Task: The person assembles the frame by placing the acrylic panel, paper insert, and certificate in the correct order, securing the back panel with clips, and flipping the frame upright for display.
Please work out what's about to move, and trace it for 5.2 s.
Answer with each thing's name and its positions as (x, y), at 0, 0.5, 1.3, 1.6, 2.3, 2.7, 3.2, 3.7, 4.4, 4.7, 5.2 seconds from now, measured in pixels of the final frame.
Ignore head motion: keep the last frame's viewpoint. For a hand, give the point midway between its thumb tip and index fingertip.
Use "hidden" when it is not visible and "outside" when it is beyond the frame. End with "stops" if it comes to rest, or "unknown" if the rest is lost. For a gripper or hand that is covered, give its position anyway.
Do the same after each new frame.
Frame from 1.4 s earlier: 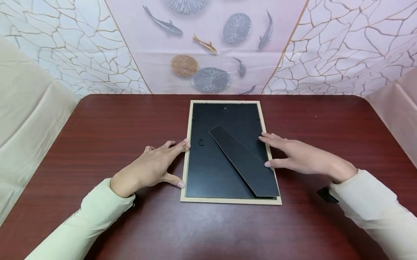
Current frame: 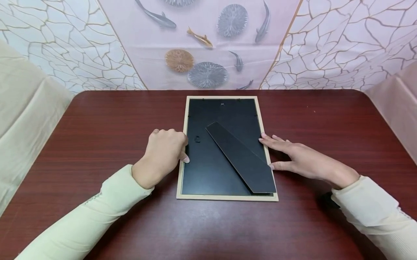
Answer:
wooden picture frame with black stand: (225, 142) (225, 142) (225, 142) (225, 142) (225, 142) (225, 142) (226, 147) (224, 149) (209, 138) (206, 134) (203, 118)
left hand: (191, 158) (201, 163) (208, 167) (209, 167) (207, 172) (204, 182) (201, 181) (192, 177) (172, 158) (172, 152) (167, 135)

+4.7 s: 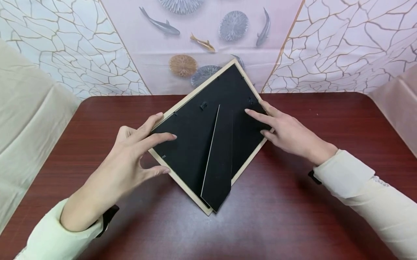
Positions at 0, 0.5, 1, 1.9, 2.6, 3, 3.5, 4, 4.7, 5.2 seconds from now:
wooden picture frame with black stand: (209, 136) (206, 122) (216, 110) (231, 108) (233, 107) (231, 108) (235, 113) (238, 121) (243, 126) (241, 126)
left hand: (176, 154) (171, 138) (172, 123) (164, 111) (175, 112) (180, 104) (193, 85) (216, 70) (230, 60) (214, 108)
right hand: (258, 122) (217, 137) (224, 147) (239, 164) (322, 88) (326, 102) (313, 148) (280, 184) (252, 179) (269, 89)

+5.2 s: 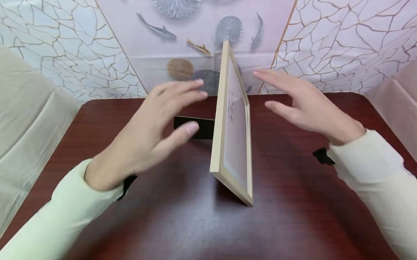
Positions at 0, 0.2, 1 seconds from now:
left hand: (208, 110) (224, 161) (193, 162)
right hand: (263, 91) (249, 76) (252, 69)

